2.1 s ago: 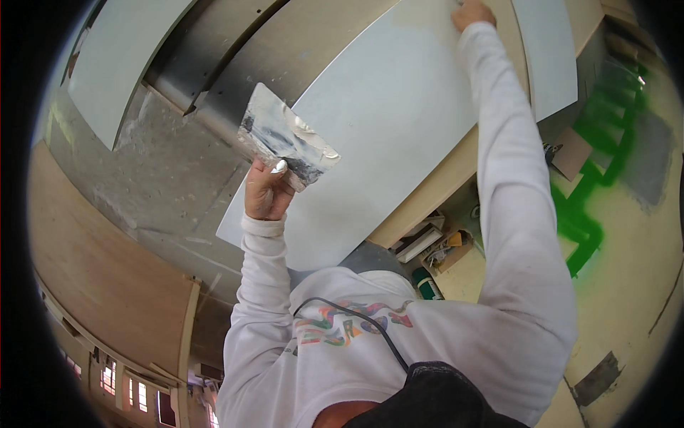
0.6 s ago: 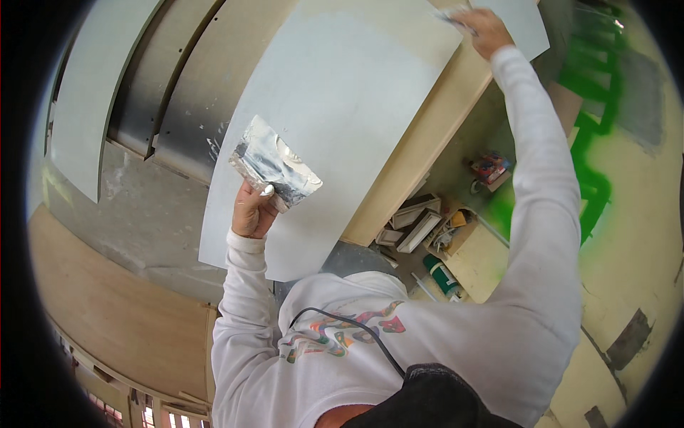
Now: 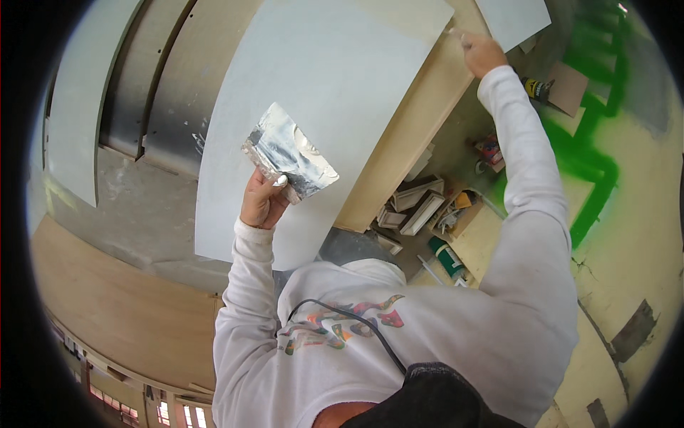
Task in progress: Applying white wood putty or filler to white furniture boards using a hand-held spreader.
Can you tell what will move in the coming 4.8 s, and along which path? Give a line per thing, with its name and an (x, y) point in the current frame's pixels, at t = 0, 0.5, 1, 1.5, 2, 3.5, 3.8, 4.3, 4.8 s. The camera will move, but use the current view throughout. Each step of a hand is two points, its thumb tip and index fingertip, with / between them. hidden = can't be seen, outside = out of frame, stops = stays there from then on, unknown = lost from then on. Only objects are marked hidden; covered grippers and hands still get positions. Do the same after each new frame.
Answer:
wide metal putty scraper with wooden grip: (290, 153) (291, 141) (283, 67) (285, 138) (305, 127) (235, 187) (221, 160) (230, 169) (259, 150)
small metal putty spreader: (457, 36) (442, 60) (449, 82) (450, 32) (414, 85) hidden (246, 63) outside hidden
left hand: (283, 177)/(284, 149) (284, 164)/(287, 134) (276, 106)/(271, 80) (280, 163)/(273, 137) (299, 149)/(298, 124) (230, 209)/(230, 182) (215, 189)/(216, 160) (228, 196)/(229, 165) (251, 175)/(253, 149)
right hand: (472, 44)/(456, 34) (465, 71)/(449, 57) (456, 90)/(448, 74) (458, 42)/(447, 26) (422, 99)/(409, 81) outside (273, 77)/(250, 71) outside outside

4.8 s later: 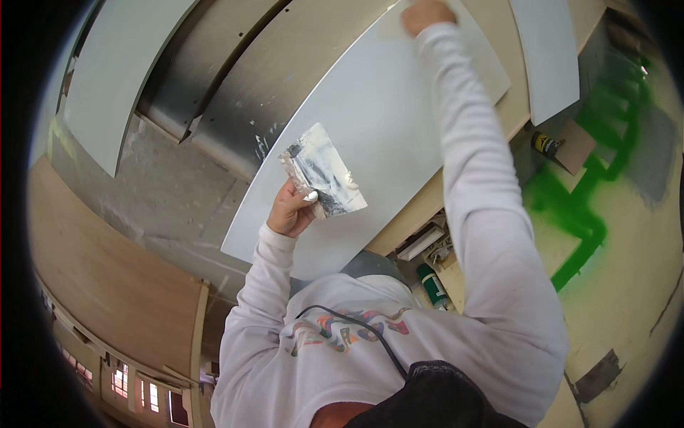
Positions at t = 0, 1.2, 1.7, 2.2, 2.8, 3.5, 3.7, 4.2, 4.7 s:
wide metal putty scraper with wooden grip: (323, 171) (311, 182) (307, 201) (309, 189) (301, 193) (330, 199) (346, 243) (224, 146) (242, 81)
small metal putty spreader: hidden (483, 123) hidden hidden outside (437, 222) (398, 273) (494, 161) (466, 117)
left hand: (313, 195)/(314, 167) (300, 205)/(303, 174) (298, 223)/(301, 196) (297, 212)/(300, 184) (292, 214)/(296, 190) (316, 228)/(320, 194) (335, 264)/(342, 237) (211, 187)/(220, 155) (228, 94)/(253, 78)
right hand: (416, 14)/(415, 15) (498, 121)/(488, 110) outside outside outside (454, 232)/(441, 225) (412, 286)/(404, 285) (491, 171)/(499, 159) (475, 139)/(476, 121)

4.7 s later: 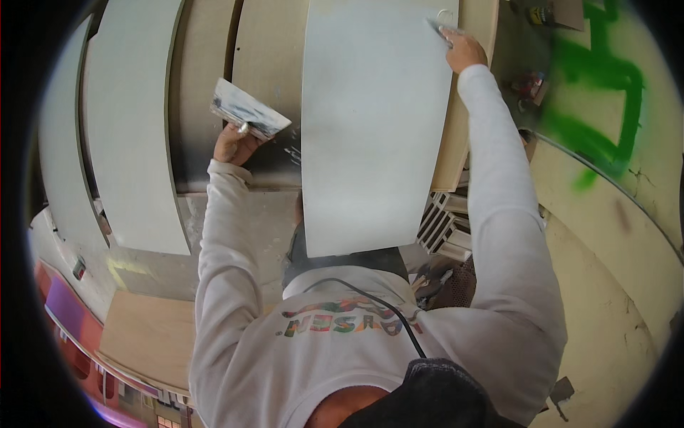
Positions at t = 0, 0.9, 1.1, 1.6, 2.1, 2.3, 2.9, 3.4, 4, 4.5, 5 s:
wide metal putty scraper with wooden grip: (249, 109) (261, 105) (265, 102) (264, 101) (253, 106) (254, 106) (254, 107) (263, 103) (260, 104) (253, 112) (247, 114)
small metal putty spreader: (439, 30) (425, 6) outside (416, 17) (449, 50) (470, 17) (469, 54) (405, 5) (463, 9) (460, 44) (446, 36)
left hand: (244, 123)/(256, 103) (257, 116)/(270, 102) (257, 116)/(272, 100) (257, 115)/(273, 101) (251, 119)/(265, 101) (250, 118)/(264, 101) (251, 118)/(265, 101) (258, 116)/(274, 100) (255, 118)/(272, 103) (250, 122)/(265, 107) (246, 122)/(261, 108)
right hand: (458, 42)/(449, 28) outside outside (415, 25)/(414, 14) (458, 56)/(451, 42) (477, 24)/(465, 13) (476, 51)/(473, 48) outside (465, 14)/(462, 2) (471, 44)/(459, 27) (465, 6)/(461, 3)

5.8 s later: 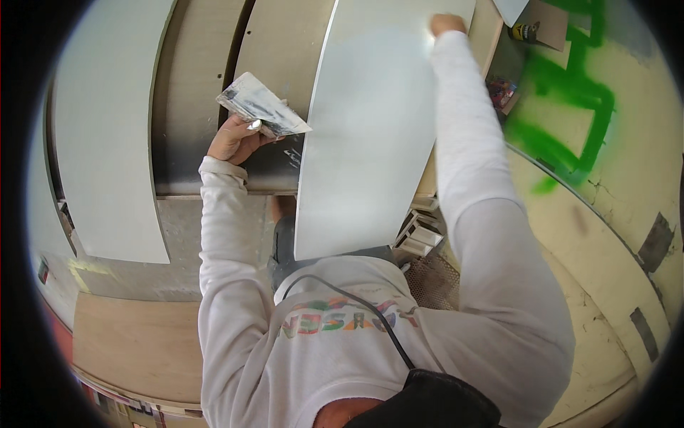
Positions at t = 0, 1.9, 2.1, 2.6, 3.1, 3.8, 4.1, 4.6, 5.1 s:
wide metal putty scraper with wooden grip: (262, 105) (262, 105) (279, 101) (328, 137) (262, 317) (194, 404) (195, 413) (204, 420) (226, 382)
small metal putty spreader: (432, 36) (445, 118) (413, 111) (432, 150) (379, 283) (217, 384) (192, 396) (186, 391) (193, 390)
left hand: (259, 122)/(272, 100) (256, 125)/(270, 106) (264, 120)/(277, 100) (313, 163)/(313, 125) (269, 324)/(256, 312) (207, 402)/(197, 398) (206, 411)/(195, 408) (213, 415)/(202, 414) (240, 381)/(233, 378)
right hand: (434, 19)/(436, 22) (450, 107)/(443, 96) (412, 134)/(411, 107) (448, 159)/(431, 145) (385, 283)/(377, 290) (224, 389)/(208, 383) (188, 401)/(180, 396) (181, 396)/(174, 390) (186, 394)/(180, 390)

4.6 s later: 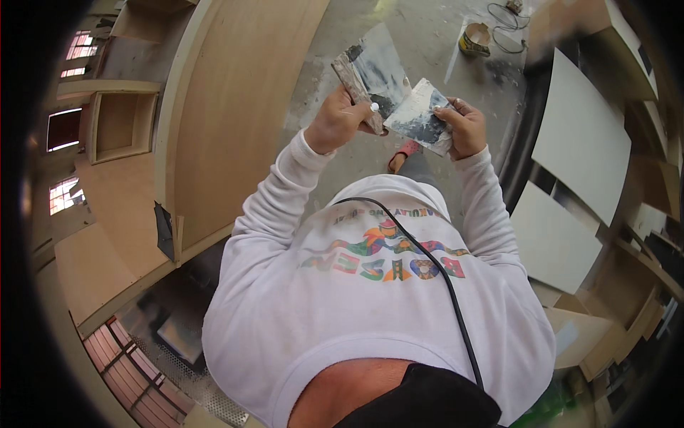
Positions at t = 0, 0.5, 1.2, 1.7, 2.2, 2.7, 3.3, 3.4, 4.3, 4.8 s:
wide metal putty scraper with wooden grip: (372, 75) (394, 182) (359, 129) (372, 100) (370, 85) (382, 89) (391, 84) (392, 91) (398, 80) (403, 115)
small metal putty spreader: (423, 116) (419, 126) (419, 152) (413, 135) (406, 126) (414, 109) (436, 121) (403, 151) (442, 139) (426, 137)
left hand: (374, 105)/(385, 88) (380, 200)/(385, 191) (353, 135)/(357, 135) (366, 105)/(373, 99) (364, 92)/(369, 89) (367, 87)/(386, 79) (384, 93)/(386, 80) (381, 97)/(386, 89) (392, 92)/(393, 82) (395, 122)/(406, 115)
right hand: (441, 112)/(437, 103) (441, 125)/(439, 115) (407, 167)/(420, 148) (406, 140)/(407, 130) (403, 121)/(405, 113) (419, 112)/(423, 107) (423, 125)/(431, 113) (409, 139)/(412, 128) (458, 140)/(458, 131) (436, 130)/(435, 125)

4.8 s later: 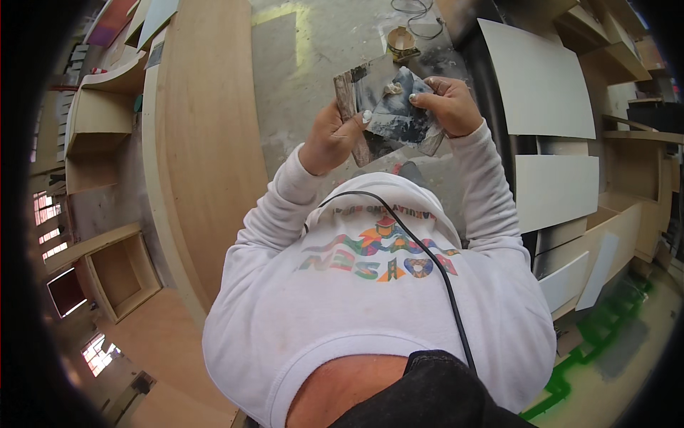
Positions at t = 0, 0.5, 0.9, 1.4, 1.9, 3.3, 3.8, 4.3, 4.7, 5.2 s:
wide metal putty scraper with wooden grip: (369, 102) (374, 125) (331, 61) (326, 104) (310, 104) (245, 84) (262, 49) (334, 17) (340, 21) (356, 40)
small metal putty spreader: (407, 111) (408, 101) (368, 115) (409, 52) (360, 94) hidden (331, 42) (377, 59) (417, 88) (405, 64)
left hand: (365, 114)/(371, 99) (368, 115)/(374, 105) (336, 83)/(349, 80) (329, 94)/(339, 96) (305, 106)/(315, 94) (250, 90)/(245, 88) (258, 57)/(255, 55) (322, 16)/(325, 14) (337, 18)/(335, 22) (348, 40)/(350, 45)
right hand: (416, 99)/(409, 93) (416, 90)/(410, 83) (387, 97)/(376, 90) (429, 45)/(421, 37) (379, 83)/(372, 78) (300, 83)/(290, 82) (337, 46)/(338, 41) (383, 48)/(380, 46) (427, 76)/(426, 78) (413, 54)/(417, 46)

